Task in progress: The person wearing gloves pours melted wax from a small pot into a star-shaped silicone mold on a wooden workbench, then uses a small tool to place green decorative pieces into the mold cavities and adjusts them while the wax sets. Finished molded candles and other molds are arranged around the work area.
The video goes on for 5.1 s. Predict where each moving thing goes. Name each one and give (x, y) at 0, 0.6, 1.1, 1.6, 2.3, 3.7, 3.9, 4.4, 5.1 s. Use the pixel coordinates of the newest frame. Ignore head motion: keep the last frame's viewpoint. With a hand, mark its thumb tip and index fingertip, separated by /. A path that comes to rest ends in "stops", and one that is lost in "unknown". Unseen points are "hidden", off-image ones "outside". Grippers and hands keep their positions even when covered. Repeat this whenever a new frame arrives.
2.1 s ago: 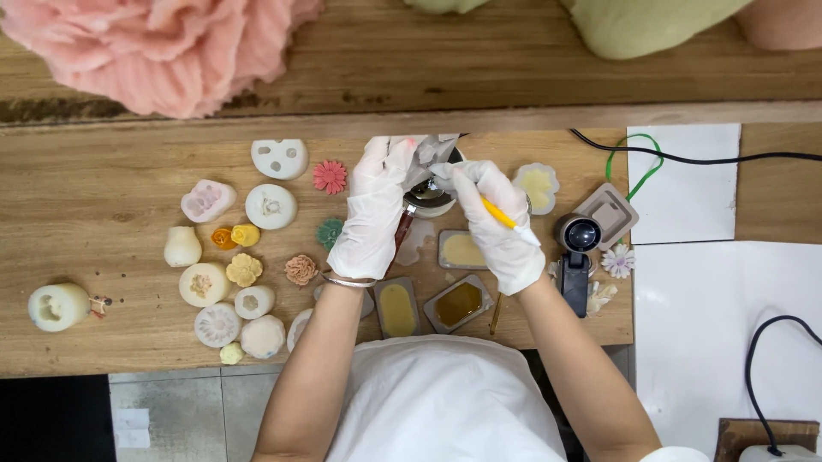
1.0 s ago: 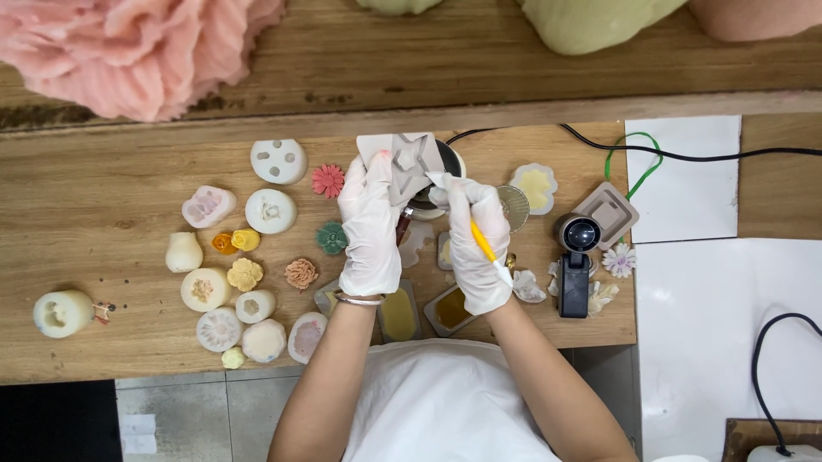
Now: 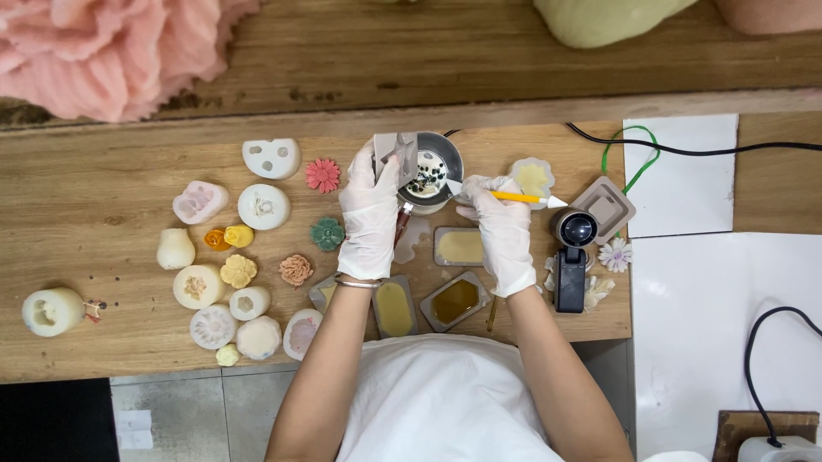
empty grey star silicone mold: (396, 158) (397, 146) (428, 145) (369, 139) (415, 274) (422, 186) (426, 183) (462, 189) (397, 184)
yellow sculpting tool with white tips: (509, 196) (526, 203) (469, 219) (495, 214) (488, 292) (451, 230) (458, 239) (529, 238) (505, 232)
left hand: (398, 157)/(389, 138) (393, 152)/(379, 126) (420, 166)/(419, 125) (355, 142)/(361, 124) (399, 269)/(402, 250) (395, 207)/(406, 225) (392, 208)/(401, 224) (382, 212)/(370, 198) (360, 160)/(391, 147)
right hand: (470, 185)/(476, 186) (485, 186)/(488, 185) (443, 200)/(434, 192) (457, 194)/(460, 184) (467, 264)/(454, 240) (451, 203)/(419, 172) (462, 205)/(431, 177) (501, 200)/(494, 188) (505, 166)/(485, 200)

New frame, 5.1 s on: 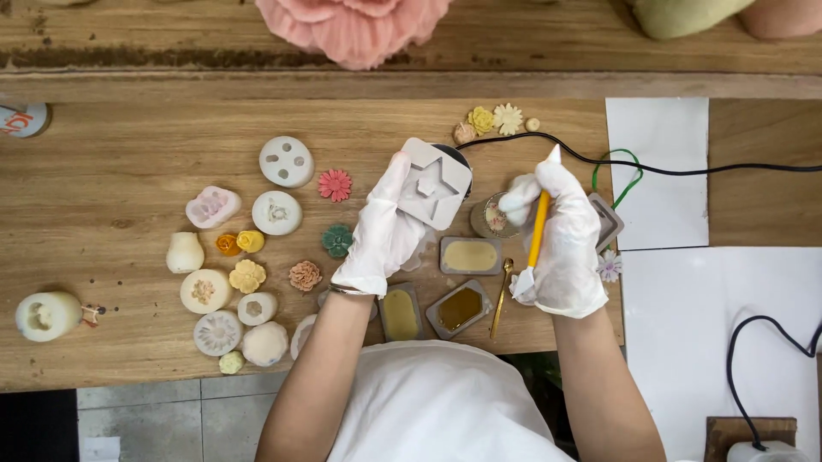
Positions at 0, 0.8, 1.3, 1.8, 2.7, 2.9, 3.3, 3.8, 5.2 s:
empty grey star silicone mold: (430, 184) (438, 174) (431, 178) (381, 195) (428, 145) (424, 141) (431, 137) (485, 228) (378, 189)
yellow sculpting tool with white tips: (539, 225) (510, 189) (492, 187) (509, 173) (465, 149) (458, 148) (465, 152) (562, 261) (461, 243)
left hand: (398, 159)/(425, 149) (418, 161)/(436, 155) (409, 168)/(428, 157) (358, 173)/(382, 166) (432, 151)/(430, 134) (429, 152)/(426, 135) (431, 153)/(430, 128) (494, 236)/(494, 215) (392, 240)/(383, 222)
right hand: (541, 165)/(521, 196) (522, 172)/(522, 181) (505, 175)/(499, 183) (511, 149)/(517, 166) (442, 145)/(455, 133) (443, 142)/(448, 131) (436, 145)/(453, 137) (514, 244)/(525, 225) (465, 252)/(460, 235)

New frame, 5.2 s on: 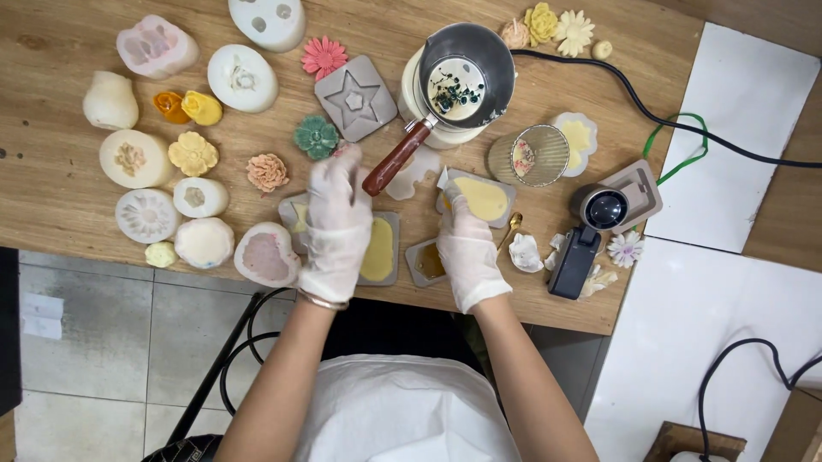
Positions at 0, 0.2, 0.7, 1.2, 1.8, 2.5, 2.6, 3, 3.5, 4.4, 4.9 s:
yellow sculpting tool with white tips: (448, 199) (446, 180) (448, 175) (436, 182) (499, 254) (639, 343) (609, 330) (710, 325) (638, 338) stops
flat translucent white wax piece: (415, 173) (415, 173) (415, 173) (421, 168) (413, 251) (465, 128) (460, 116) stops
small gold spoon: (509, 231) (509, 231) (509, 231) (509, 231) (509, 231) (509, 231) (509, 231) (509, 231) (509, 231) (496, 265) (504, 298)
left hand: (360, 178)/(352, 152) (386, 205)/(377, 199) (395, 186)/(395, 168) (389, 201)/(392, 196) (409, 268)/(408, 261) (499, 150)/(468, 123) (478, 215)/(453, 205) (353, 337)/(334, 317) (355, 340)/(326, 315) (288, 313)/(278, 289) (283, 329)/(299, 304)
right hand: (451, 211)/(449, 189) (455, 208)/(453, 172) (449, 191)/(441, 175) (435, 197)/(419, 188) (493, 277)/(489, 239) (631, 354)/(626, 338) (606, 341)/(600, 325) (663, 316)/(681, 302) (584, 279)/(584, 282) (490, 281)/(499, 283) (568, 304)/(561, 300)

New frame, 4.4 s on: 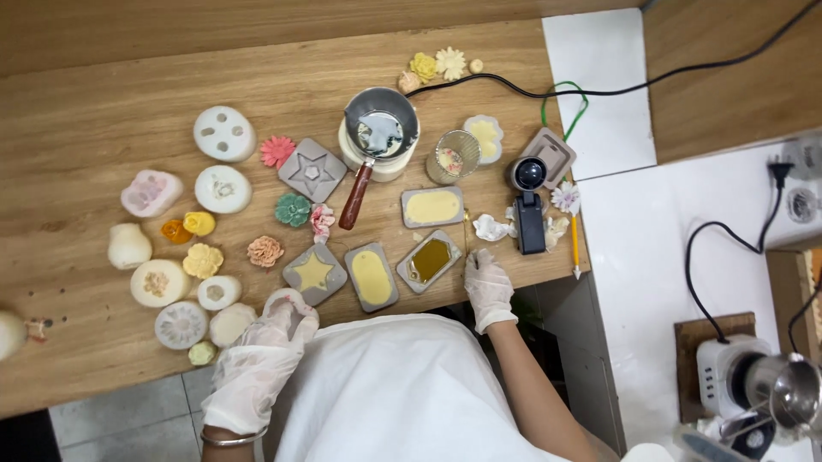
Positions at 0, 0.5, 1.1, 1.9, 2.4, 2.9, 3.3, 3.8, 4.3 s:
metal tweezers: hidden hidden hidden (554, 196) (411, 245) (499, 183) (447, 144) (407, 142) (426, 121)
small gold spoon: (466, 240) (477, 258) stops
left hand: (315, 318)/(300, 310) (315, 338)/(321, 319) (313, 348)/(283, 341) (462, 274)/(441, 234) (438, 242)/(438, 222) (358, 257)/(359, 248) (242, 233)/(236, 245) (259, 221)/(249, 226) (260, 212)/(251, 229)
right hand: (470, 258)/(478, 259) (529, 241)/(524, 242) (548, 194)/(547, 205) (567, 179)/(569, 179) (507, 234)/(496, 237) (495, 177)/(486, 172) (425, 148)/(436, 140) (403, 150)/(398, 144) (412, 126)/(423, 120)

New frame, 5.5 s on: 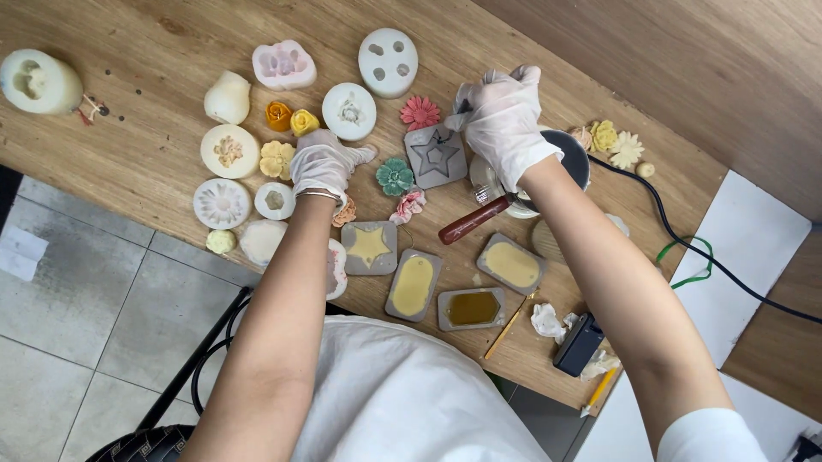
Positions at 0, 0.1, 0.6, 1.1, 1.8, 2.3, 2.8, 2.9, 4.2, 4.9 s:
metal tweezers: (450, 130) (447, 134) (438, 137) (435, 138) (437, 139) (439, 139) (449, 147) (450, 147) (440, 134) (449, 136)
left hand: (376, 154)/(341, 147) (376, 152)/(338, 148) (376, 151)/(344, 152) (376, 148)/(347, 157) (376, 146)/(350, 160) (377, 147)/(350, 159) (377, 148)/(351, 165) (378, 146)/(351, 162) (388, 140)/(359, 159) (428, 138)/(414, 142)
right hand: (443, 129)/(462, 114) (442, 128)/(457, 114) (431, 133)/(444, 124) (446, 129)/(451, 133) (443, 131)/(455, 130) (442, 140)/(470, 139) (458, 129)/(477, 134) (456, 124)/(480, 128) (443, 124)/(472, 137) (445, 140)/(471, 148)

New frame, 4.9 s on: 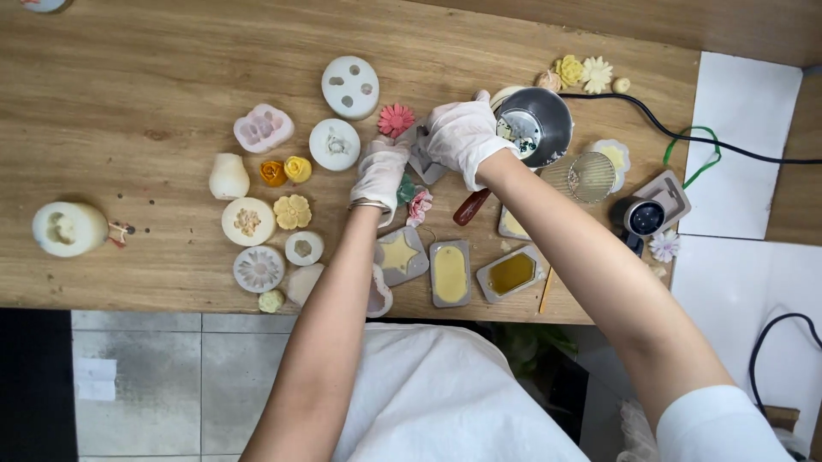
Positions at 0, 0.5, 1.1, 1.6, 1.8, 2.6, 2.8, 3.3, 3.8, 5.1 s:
empty grey star silicone mold: (425, 154) (403, 145) (463, 227) (536, 238) (545, 241) (513, 242) (498, 256) (461, 253) (466, 241) (540, 169)
metal tweezers: (425, 132) (451, 146) (515, 263) (574, 299) (574, 295) (605, 282) (642, 254) (547, 144) (549, 139) (550, 204)
left hand: (407, 139)/(395, 147) (373, 142)/(380, 147) (421, 229)/(427, 208) (524, 263)/(506, 213) (533, 257)/(515, 214) (509, 257)/(493, 215) (472, 264)/(465, 227) (420, 264)/(423, 230) (426, 253)/(428, 220) (477, 161)/(513, 149)
right hand: (422, 137)/(448, 136) (436, 149)/(440, 153) (508, 258)/(520, 240) (576, 302)/(582, 278) (588, 303)/(582, 276) (630, 281)/(613, 259) (647, 242)/(640, 234) (536, 148)/(541, 134) (541, 145)/(550, 135) (529, 197)/(549, 185)

